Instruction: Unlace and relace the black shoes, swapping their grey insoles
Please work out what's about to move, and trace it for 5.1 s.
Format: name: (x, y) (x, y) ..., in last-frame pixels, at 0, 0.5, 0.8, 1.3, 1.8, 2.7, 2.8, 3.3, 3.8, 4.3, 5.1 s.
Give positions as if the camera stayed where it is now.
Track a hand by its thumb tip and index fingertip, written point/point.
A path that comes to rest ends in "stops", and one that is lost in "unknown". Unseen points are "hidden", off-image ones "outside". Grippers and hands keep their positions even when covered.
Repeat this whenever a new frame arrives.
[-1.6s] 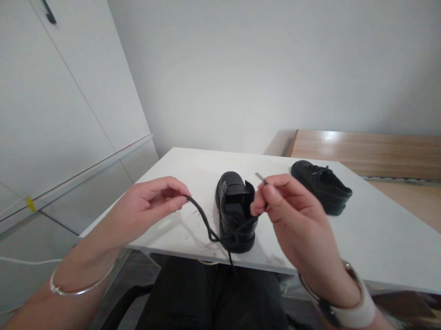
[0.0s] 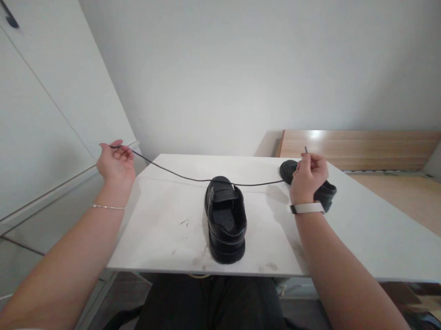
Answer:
black shoelace: (205, 181) (207, 181) (209, 181) (210, 179) (212, 180) (223, 185) (222, 185) (224, 178) (216, 183) (215, 185) (227, 162)
left hand: (103, 140)/(120, 147) (190, 172)/(192, 174) (207, 193)/(208, 196) (208, 192)/(209, 196) (210, 190)/(213, 191) (209, 191)/(214, 197) (209, 191)/(213, 196) (225, 169)/(226, 172) (225, 169)/(214, 166) (203, 179)/(202, 179) (216, 166)/(214, 162)
right hand: (306, 154)/(303, 158) (245, 185)/(244, 185) (238, 186)/(240, 188) (235, 188)/(237, 191) (237, 187)/(234, 188) (239, 190)/(230, 188) (236, 188)/(231, 191) (224, 172)/(225, 173) (222, 171)/(221, 167) (228, 168)/(227, 166) (255, 111)/(249, 107)

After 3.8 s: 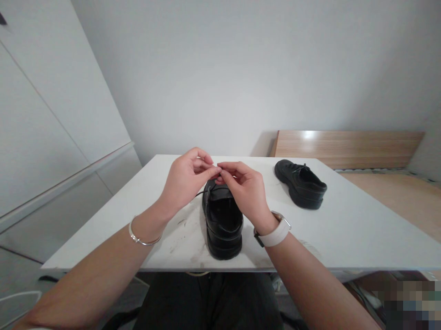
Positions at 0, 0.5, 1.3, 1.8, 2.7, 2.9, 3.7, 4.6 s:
black shoelace: (214, 182) (212, 184) (223, 162) (225, 154) (229, 124) (224, 150) (223, 186) (223, 186)
left hand: (221, 169)/(212, 166) (200, 180)/(199, 179) (213, 167)/(211, 162) (238, 200)/(236, 188) (247, 82)/(237, 87) (228, 67)/(232, 84) (143, 154)/(143, 161) (208, 191)/(211, 195)
right hand: (219, 170)/(218, 167) (225, 168)/(224, 166) (249, 115)/(243, 111) unknown

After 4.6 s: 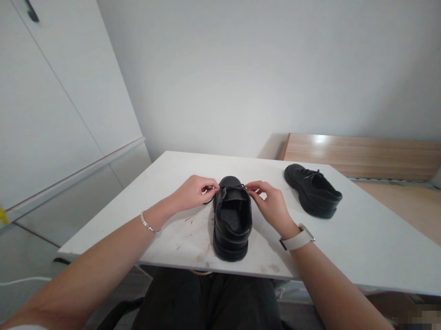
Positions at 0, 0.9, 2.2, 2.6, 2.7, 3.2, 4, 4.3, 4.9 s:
black shoelace: (232, 187) (234, 187) (249, 162) (240, 168) (240, 171) (237, 190) stops
left hand: (217, 191)/(219, 195) (222, 189)/(226, 189) (235, 87)/(229, 96) (247, 111)/(244, 120) (246, 116)/(244, 122) (192, 152)/(191, 153) (219, 192)/(224, 197) (220, 192)/(225, 194) (228, 196)/(229, 193)
right hand: (249, 191)/(245, 189) (245, 192)/(241, 191) (269, 93)/(268, 101) (246, 110)/(247, 111) (243, 118)/(243, 118) (310, 158)/(315, 163) (254, 200)/(252, 202) (255, 199)/(251, 202) (253, 201)/(249, 203)

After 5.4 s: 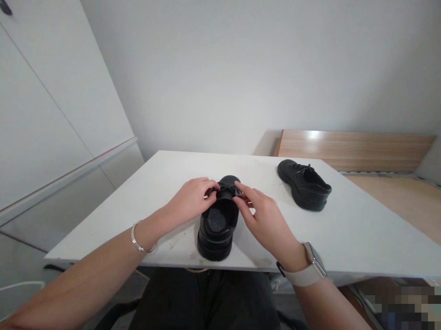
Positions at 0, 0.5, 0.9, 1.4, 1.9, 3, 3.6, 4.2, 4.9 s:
black shoelace: (228, 189) (223, 189) (222, 184) (225, 180) (224, 189) (223, 193) stops
left hand: (213, 193)/(219, 192) (215, 193)/(217, 195) (216, 139)/(214, 141) (238, 143)/(228, 151) (204, 158)/(204, 157) (208, 201)/(211, 204) (210, 202)/(214, 203) (217, 203)/(220, 199) (214, 202)/(220, 204)
right hand: (237, 200)/(233, 187) (236, 192)/(230, 195) (249, 144)/(247, 147) (229, 143)/(232, 143) (260, 155)/(261, 162) (242, 199)/(239, 204) (242, 199)/(239, 204) (240, 200)/(234, 203) (239, 201)/(231, 204)

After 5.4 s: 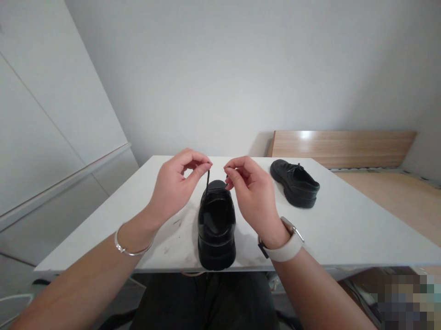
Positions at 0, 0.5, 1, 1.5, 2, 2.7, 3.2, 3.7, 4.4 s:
black shoelace: (216, 190) (214, 188) (220, 183) (222, 195) (222, 194) (220, 195) (224, 197) (219, 198) (219, 199)
left hand: (209, 166)/(211, 168) (216, 176)/(216, 168) (223, 184)/(222, 189) (224, 200)/(226, 203) (220, 197)/(217, 197) (231, 199)/(229, 199) (224, 199)/(225, 200) (221, 201)/(223, 204) (213, 201)/(214, 209)
right hand: (227, 171)/(224, 174) (212, 177)/(213, 176) (224, 170)/(224, 169) (225, 172)/(216, 176) (224, 189)/(225, 192) (223, 196)/(225, 198) (230, 201)/(222, 197) (230, 195)/(222, 193) (231, 199)/(227, 198)

